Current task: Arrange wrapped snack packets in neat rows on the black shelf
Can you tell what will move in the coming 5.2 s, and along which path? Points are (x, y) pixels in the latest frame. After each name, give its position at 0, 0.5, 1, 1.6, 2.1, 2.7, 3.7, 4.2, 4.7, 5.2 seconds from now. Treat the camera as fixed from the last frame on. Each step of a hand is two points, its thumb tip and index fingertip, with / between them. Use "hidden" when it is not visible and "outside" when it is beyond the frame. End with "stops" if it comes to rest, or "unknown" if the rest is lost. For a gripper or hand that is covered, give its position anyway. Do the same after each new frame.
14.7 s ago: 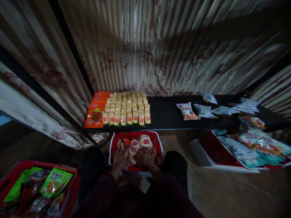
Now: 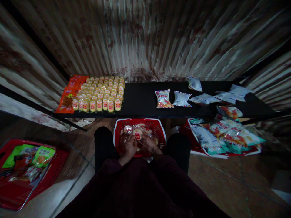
round wrapped cake with red label: (137, 135) (136, 130) (136, 128) (136, 123) (137, 122) (135, 123) (140, 122) (138, 115) (136, 105) (136, 96)
left hand: (134, 142)/(136, 136) (132, 133)/(133, 126) (131, 130)/(132, 124) (131, 126)/(133, 123) (137, 126)/(138, 123) (134, 125)/(135, 122) (138, 128)/(140, 120) (137, 122)/(137, 114) (132, 110)/(132, 102) (131, 101)/(131, 95)

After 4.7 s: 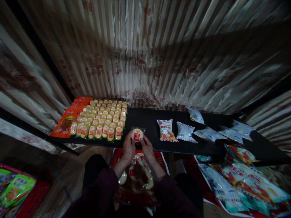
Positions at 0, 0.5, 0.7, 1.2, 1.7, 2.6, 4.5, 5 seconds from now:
round wrapped cake with red label: (137, 135) (137, 124) (137, 121) (137, 113) (135, 109) (133, 107) stops
left hand: (132, 140)/(133, 131) (133, 129)/(133, 123) (133, 125)/(133, 118) (135, 119)/(133, 112) (134, 115)/(134, 110) (134, 111)/(133, 109) (134, 119)/(133, 112) (131, 121)/(130, 114)
right hand: (141, 138)/(140, 134) (140, 127)/(142, 125) (140, 123)/(142, 122) (140, 117)/(142, 115) (138, 113)/(140, 111) (136, 110)/(137, 109) (134, 115)/(133, 112) (129, 115)/(127, 112)

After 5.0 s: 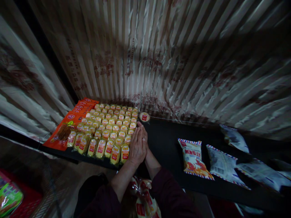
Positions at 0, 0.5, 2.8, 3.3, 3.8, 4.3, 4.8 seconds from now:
round wrapped cake with red label: hidden hidden (145, 215) outside (151, 206) (152, 200) (152, 193)
left hand: (144, 140)/(143, 129) (144, 142)/(143, 131) (144, 211)/(140, 202) (148, 217)/(145, 209) (149, 207)/(146, 203) (148, 199)/(146, 189) (147, 197)/(145, 182)
right hand: (141, 129)/(138, 123) (140, 130)/(137, 124) (154, 211)/(152, 204) (154, 206)/(151, 195) (157, 210)/(153, 199) (160, 209)/(156, 191) (161, 208)/(157, 191)

